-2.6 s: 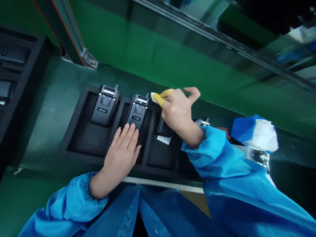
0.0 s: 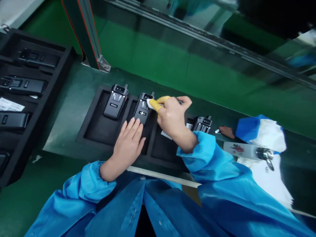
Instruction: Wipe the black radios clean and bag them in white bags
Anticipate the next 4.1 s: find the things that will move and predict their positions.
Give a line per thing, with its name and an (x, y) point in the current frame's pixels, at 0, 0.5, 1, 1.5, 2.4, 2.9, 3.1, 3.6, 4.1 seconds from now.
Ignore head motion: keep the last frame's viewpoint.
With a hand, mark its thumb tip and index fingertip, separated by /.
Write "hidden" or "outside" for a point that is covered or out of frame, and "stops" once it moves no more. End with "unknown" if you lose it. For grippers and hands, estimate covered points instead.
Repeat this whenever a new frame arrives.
small white wiping cloth: (150, 103) (154, 111) (158, 104) (117, 88) (116, 91) (120, 90) (134, 95) (127, 76) (136, 91)
left hand: (143, 137)/(143, 126) (141, 138)/(142, 126) (141, 138)/(142, 125) (119, 127)/(115, 112) (118, 128)/(114, 110) (118, 128)/(115, 111) (118, 127)/(115, 112) (118, 127)/(115, 113) (117, 127)/(115, 110)
right hand: (159, 105)/(150, 107) (158, 114)/(151, 116) (166, 108)/(158, 109) (121, 87)/(119, 94) (125, 84)/(126, 92) (124, 88)/(124, 96) (138, 92)/(136, 99) (127, 75)/(128, 85) (141, 91)/(136, 96)

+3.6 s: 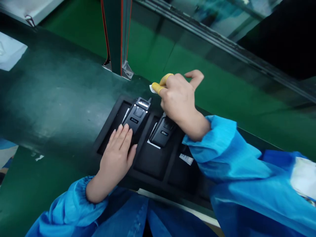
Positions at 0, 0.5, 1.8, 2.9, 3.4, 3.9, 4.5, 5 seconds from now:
small white wiping cloth: (153, 88) (159, 105) (153, 102) (145, 100) (147, 137) (289, 196) (168, 128) (136, 120)
right hand: (155, 88)/(151, 96) (167, 107)/(157, 110) (161, 106)/(152, 108) (152, 105)/(146, 110) (160, 141)/(151, 144) (297, 206)/(279, 188) (178, 134)/(165, 132) (142, 123)/(137, 128)

